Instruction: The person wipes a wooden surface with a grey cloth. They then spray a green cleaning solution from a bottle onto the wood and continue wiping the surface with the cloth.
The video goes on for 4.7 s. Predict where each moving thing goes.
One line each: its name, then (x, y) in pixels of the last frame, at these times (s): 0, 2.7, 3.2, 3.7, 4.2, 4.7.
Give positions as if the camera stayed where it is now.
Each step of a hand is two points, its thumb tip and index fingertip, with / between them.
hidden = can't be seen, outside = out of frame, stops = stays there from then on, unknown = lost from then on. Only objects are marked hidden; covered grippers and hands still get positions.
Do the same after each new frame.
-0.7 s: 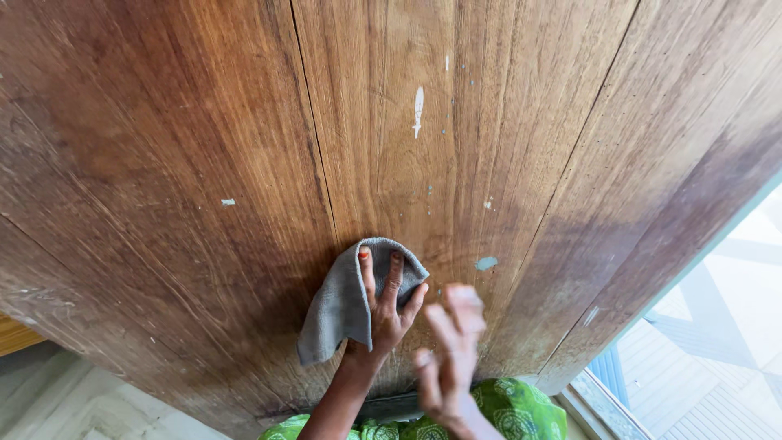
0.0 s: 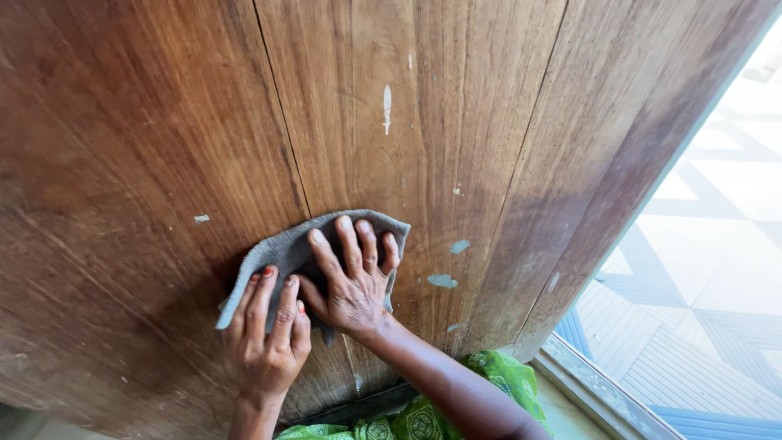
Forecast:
grey cloth: (305, 263) (364, 146) (374, 149) (383, 152) (391, 154) (389, 145)
green spray bottle: hidden hidden outside (269, 432) stops
right hand: (298, 279)/(317, 235) (378, 108)/(385, 67) unknown

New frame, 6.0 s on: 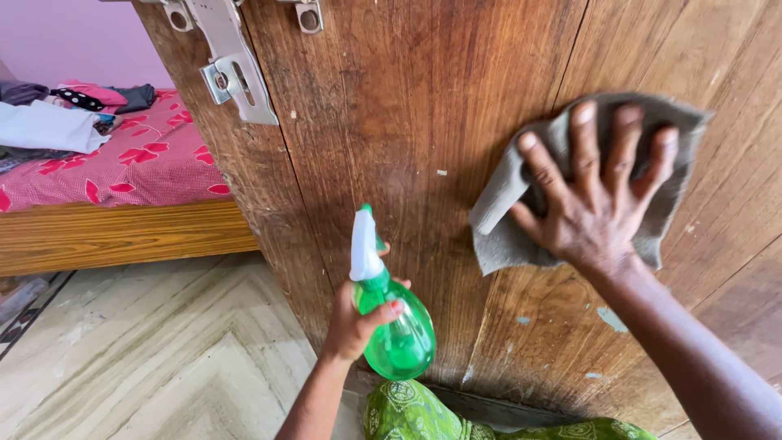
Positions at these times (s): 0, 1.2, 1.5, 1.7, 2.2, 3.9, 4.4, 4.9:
grey cloth: (593, 181) (402, 168) (437, 104) (562, 63) hidden hidden (630, 81) (460, 105)
green spray bottle: (391, 312) (352, 236) (345, 240) (358, 235) (447, 237) (360, 249) (328, 231) (313, 235)
left hand: (398, 307)/(386, 252) (346, 187)/(363, 160) (341, 189)/(358, 161) (359, 183)/(374, 159) (469, 194)/(469, 172) (364, 206)/(371, 180) (324, 184)/(334, 165) (310, 189)/(318, 175)
right hand: (507, 198)/(528, 130) (361, 198)/(334, 142) (380, 122)/(368, 41) (484, 41)/outside unknown

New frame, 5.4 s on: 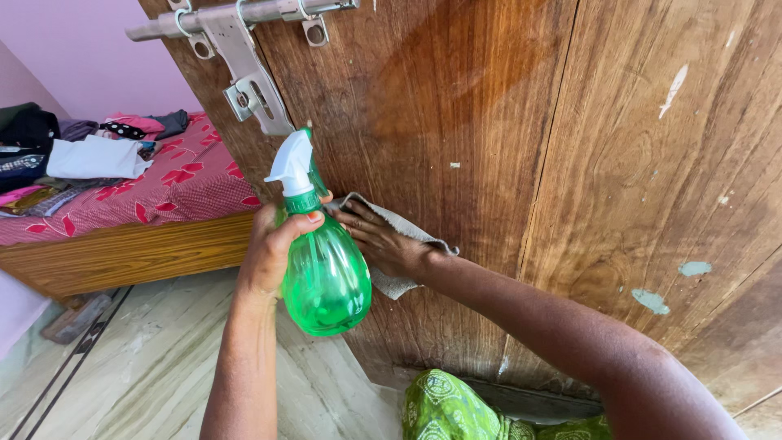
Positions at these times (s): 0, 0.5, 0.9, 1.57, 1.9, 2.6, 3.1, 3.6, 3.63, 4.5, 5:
grey cloth: (393, 244) (387, 142) (391, 247) (399, 160) (381, 202) (364, 218) (453, 109) (466, 142) (467, 144) (485, 189) (612, 150)
green spray bottle: (321, 260) (307, 279) (333, 273) (329, 248) (325, 271) (342, 280) (406, 259) (444, 245) (448, 245) (434, 257) (435, 249)
left hand: (313, 217)/(326, 201) (299, 241)/(307, 219) (333, 233)/(337, 217) (336, 205)/(340, 171) (325, 233)/(333, 204) (346, 237)/(348, 210) (411, 213)/(409, 170) (462, 201)/(458, 172) (465, 202)/(460, 169) (438, 205)/(444, 172) (441, 200)/(443, 170)
right hand: (367, 259)/(335, 231) (350, 164)/(319, 106) (357, 264)/(326, 234) (358, 175)/(340, 124) (330, 217)/(304, 177) (348, 263)/(314, 230) (426, 97)/(405, 37) unknown

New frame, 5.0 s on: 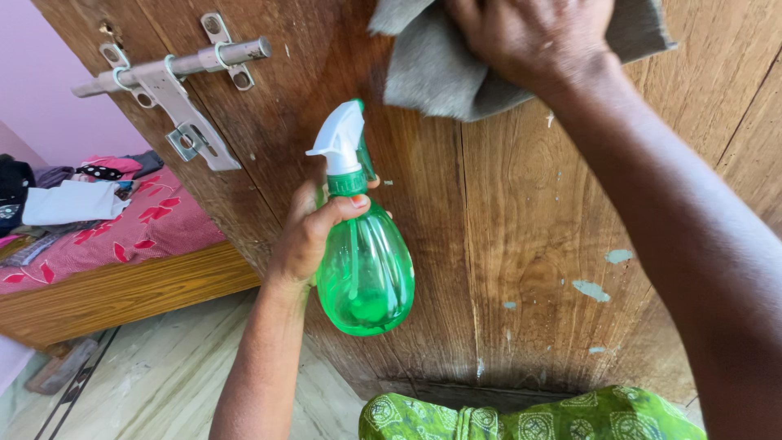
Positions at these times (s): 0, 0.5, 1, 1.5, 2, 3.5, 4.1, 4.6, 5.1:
grey cloth: (527, 135) (670, 67) (473, 233) (430, 217) (465, 113) (416, 219) (545, 80) (665, 147) (510, 270)
green spray bottle: (362, 249) (385, 244) (400, 274) (367, 290) (371, 290) (367, 294) (429, 280) (460, 284) (446, 307)
left hand: (357, 202)/(364, 174) (386, 200)/(396, 184) (410, 236)/(413, 213) (372, 249)/(376, 225) (372, 251)/(382, 226) (363, 255)/(367, 223) (438, 242)/(439, 211) (478, 255)/(475, 222) (461, 274)/(458, 246)

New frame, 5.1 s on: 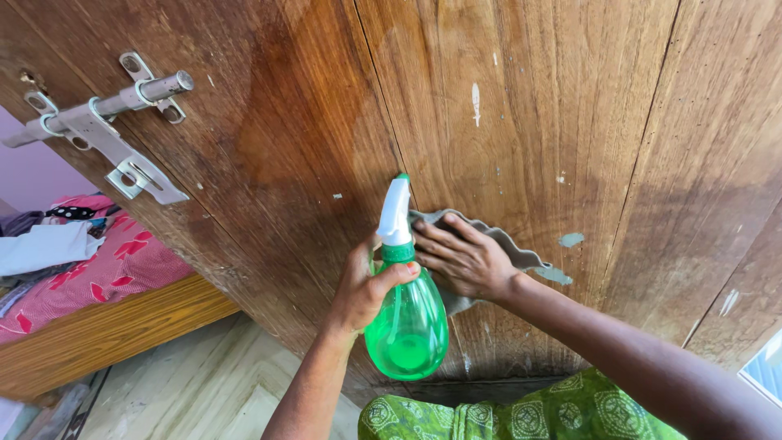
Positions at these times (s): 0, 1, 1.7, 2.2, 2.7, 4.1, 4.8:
grey cloth: (470, 257) (626, 71) (559, 257) (488, 197) (448, 110) hidden (555, 264)
green spray bottle: (404, 303) (426, 297) (464, 298) (421, 311) (385, 324) (446, 308) (503, 307)
left hand: (415, 268)/(411, 241) (432, 265)/(425, 219) (482, 268)/(472, 228) (424, 281)/(416, 237) (380, 295)/(377, 257) (458, 280)/(453, 235) (533, 279)/(521, 232)
right hand: (434, 272)/(408, 246) (631, 22)/outside (531, 262)/(549, 222) (439, 201)/(421, 162) (408, 90)/(417, 22) unknown

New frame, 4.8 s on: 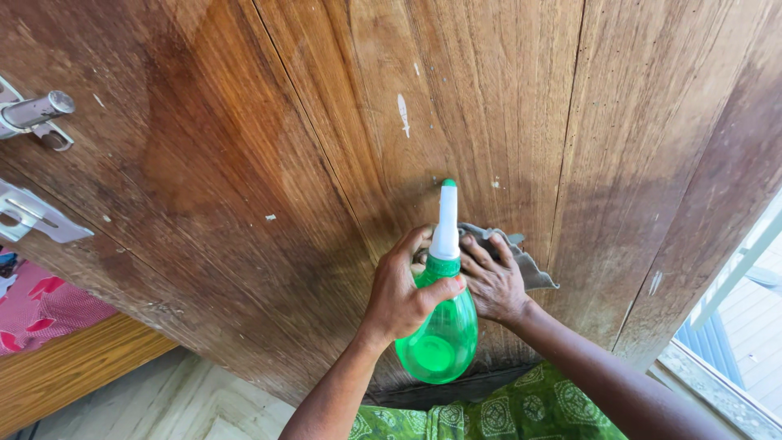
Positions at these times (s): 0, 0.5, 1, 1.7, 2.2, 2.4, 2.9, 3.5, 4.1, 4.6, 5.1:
grey cloth: (495, 259) (439, 181) (413, 94) (449, 169) (588, 60) (617, 115) (505, 258) (384, 280) (371, 117) (353, 276) (472, 216)
green spray bottle: (437, 312) (363, 328) (342, 337) (362, 334) (416, 314) (432, 317) (397, 343) (342, 382) (332, 389) (333, 397) (371, 390)
left hand: (463, 281)/(451, 234) (366, 296)/(360, 255) (341, 310)/(332, 264) (369, 304)/(355, 259) (443, 283)/(419, 235) (463, 287)/(432, 238) (421, 315)/(388, 274) (349, 347)/(327, 316) (334, 358)/(314, 318) (332, 370)/(319, 340) (380, 361)/(360, 321)
right hand: (450, 288)/(442, 256) (393, 204)/(361, 160) (375, 68)/outside (397, 195)/(366, 146) (588, 12)/outside (604, 112)/(646, 39) (485, 259)/(509, 219) (361, 293)/(330, 267) (307, 102)/(299, 18) (327, 291)/(293, 265) (440, 226)/(428, 184)

